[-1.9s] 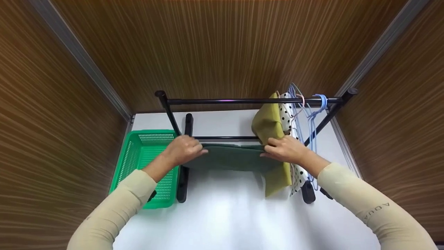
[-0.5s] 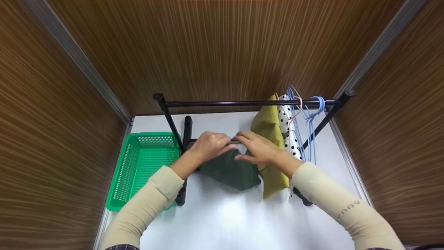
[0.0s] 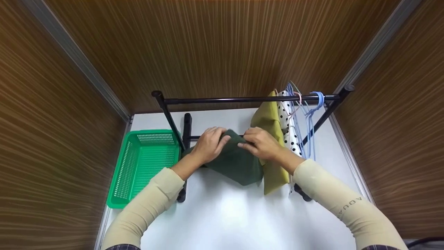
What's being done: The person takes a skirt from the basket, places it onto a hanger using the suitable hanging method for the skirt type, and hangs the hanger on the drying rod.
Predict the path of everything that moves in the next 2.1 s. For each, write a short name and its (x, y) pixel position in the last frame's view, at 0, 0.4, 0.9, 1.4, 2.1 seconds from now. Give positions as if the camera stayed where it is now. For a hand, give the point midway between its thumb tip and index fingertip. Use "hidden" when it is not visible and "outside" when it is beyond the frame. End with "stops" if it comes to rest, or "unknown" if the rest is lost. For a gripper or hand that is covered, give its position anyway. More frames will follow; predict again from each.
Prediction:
left hand: (233, 134) (236, 138) (236, 141) (229, 140) (210, 144)
right hand: (246, 145) (245, 140) (244, 137) (249, 136) (261, 131)

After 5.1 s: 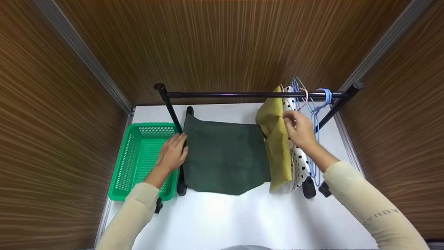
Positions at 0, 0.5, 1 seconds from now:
left hand: (191, 140) (174, 159) (179, 187)
right hand: (289, 116) (324, 116) (323, 123)

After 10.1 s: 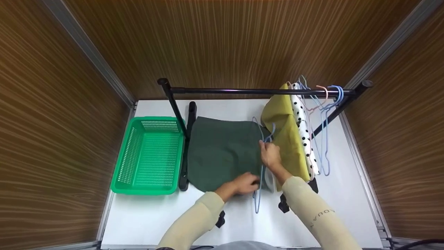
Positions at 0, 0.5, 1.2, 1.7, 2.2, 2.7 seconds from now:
dark green skirt: (225, 153) (226, 155) (226, 155) (225, 154) (234, 164) hidden
light blue wire hanger: (261, 160) (253, 162) (249, 162) (241, 164) (235, 163) hidden
left hand: (262, 181) (261, 170) (255, 153) (248, 157) (242, 153) unknown
right hand: (265, 145) (257, 152) (271, 169) (271, 161) (273, 152) unknown

